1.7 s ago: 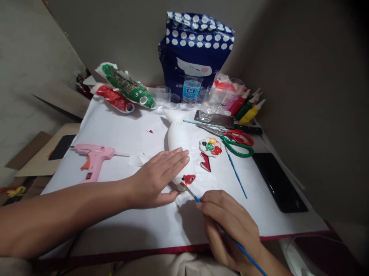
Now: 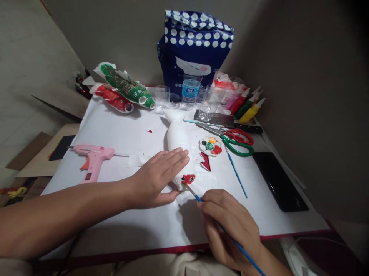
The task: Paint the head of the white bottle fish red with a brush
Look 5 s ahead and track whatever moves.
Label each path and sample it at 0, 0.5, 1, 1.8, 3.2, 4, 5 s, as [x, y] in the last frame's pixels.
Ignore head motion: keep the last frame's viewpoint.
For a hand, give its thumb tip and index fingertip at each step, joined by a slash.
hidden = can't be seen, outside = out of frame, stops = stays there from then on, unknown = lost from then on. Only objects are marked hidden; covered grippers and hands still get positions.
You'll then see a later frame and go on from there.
blue paintbrush with red-stained tip: [226, 231] [228, 229] [228, 230] [209, 234] [208, 232] [210, 233] [220, 233]
right hand: [210, 217]/[198, 209] [212, 213]/[202, 206] [209, 207]/[199, 204] [202, 219]/[189, 207] [204, 220]/[189, 209] [204, 222]/[190, 212] [209, 220]/[197, 213]

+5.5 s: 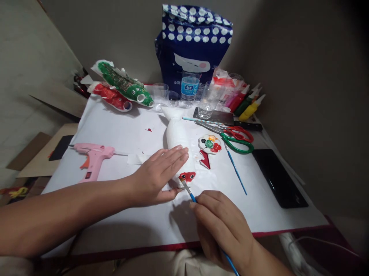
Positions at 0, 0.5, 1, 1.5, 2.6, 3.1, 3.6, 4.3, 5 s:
blue paintbrush with red-stained tip: [210, 228] [212, 228] [214, 228] [211, 230] [287, 206] [249, 156] [239, 225] [233, 227] [220, 229]
right hand: [203, 218]/[189, 209] [203, 217]/[190, 208] [204, 215]/[191, 206] [204, 217]/[189, 209] [241, 185]/[237, 182] [229, 152]/[225, 151] [226, 216]/[214, 210] [212, 207]/[201, 200] [208, 217]/[194, 209]

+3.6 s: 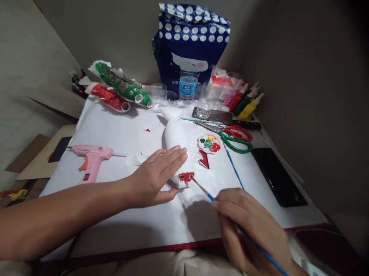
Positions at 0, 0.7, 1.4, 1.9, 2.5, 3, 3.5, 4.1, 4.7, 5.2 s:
blue paintbrush with red-stained tip: [238, 225] [231, 227] [219, 230] [218, 231] [228, 230] [233, 228] stops
right hand: [225, 216]/[212, 211] [210, 208]/[199, 201] [207, 217]/[192, 209] [204, 219]/[190, 211] [210, 216]/[198, 213] [216, 215]/[203, 207] stops

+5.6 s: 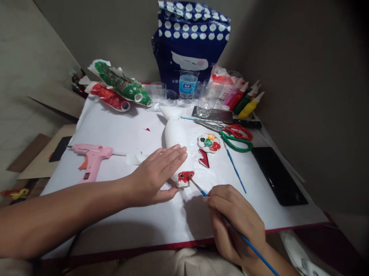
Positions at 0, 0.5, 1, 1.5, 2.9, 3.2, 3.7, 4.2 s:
blue paintbrush with red-stained tip: [233, 227] [234, 226] [232, 226] [233, 226] [238, 224] [242, 226] [242, 225] [220, 227]
right hand: [214, 212]/[202, 204] [215, 212]/[202, 204] [214, 212]/[201, 206] [216, 212]/[202, 206] [218, 209]/[206, 203] [220, 208]/[209, 203] [219, 206]/[209, 202] [207, 216]/[192, 210]

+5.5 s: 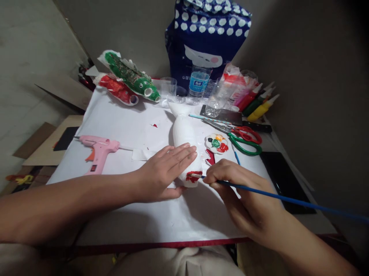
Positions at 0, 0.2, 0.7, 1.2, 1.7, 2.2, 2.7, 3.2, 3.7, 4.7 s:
blue paintbrush with red-stained tip: [271, 195] [272, 197] [271, 196] [252, 217] [229, 232] [229, 230] [229, 231] [229, 230] [229, 230] [259, 153]
right hand: [216, 184]/[206, 188] [217, 186]/[207, 188] [219, 185]/[208, 187] [219, 202]/[207, 203] [213, 210]/[197, 204] [213, 212]/[198, 205] [214, 211]/[198, 206] [213, 212]/[198, 205] [211, 210]/[199, 205] [237, 150]/[232, 150]

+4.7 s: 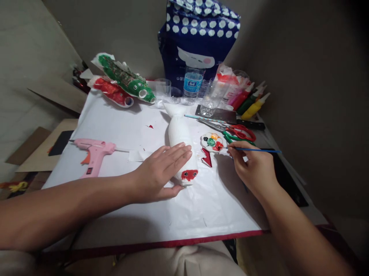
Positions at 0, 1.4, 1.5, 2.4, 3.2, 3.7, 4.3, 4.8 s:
blue paintbrush with red-stained tip: [251, 150] [218, 225] [220, 226] [227, 227] [235, 223] [254, 144] [282, 187] [235, 225]
right hand: [231, 148]/[227, 148] [203, 208]/[189, 201] [203, 208]/[190, 203] [210, 210]/[192, 205] [212, 209]/[195, 206] [234, 143]/[231, 144] [240, 171]/[235, 170] [214, 209]/[198, 206]

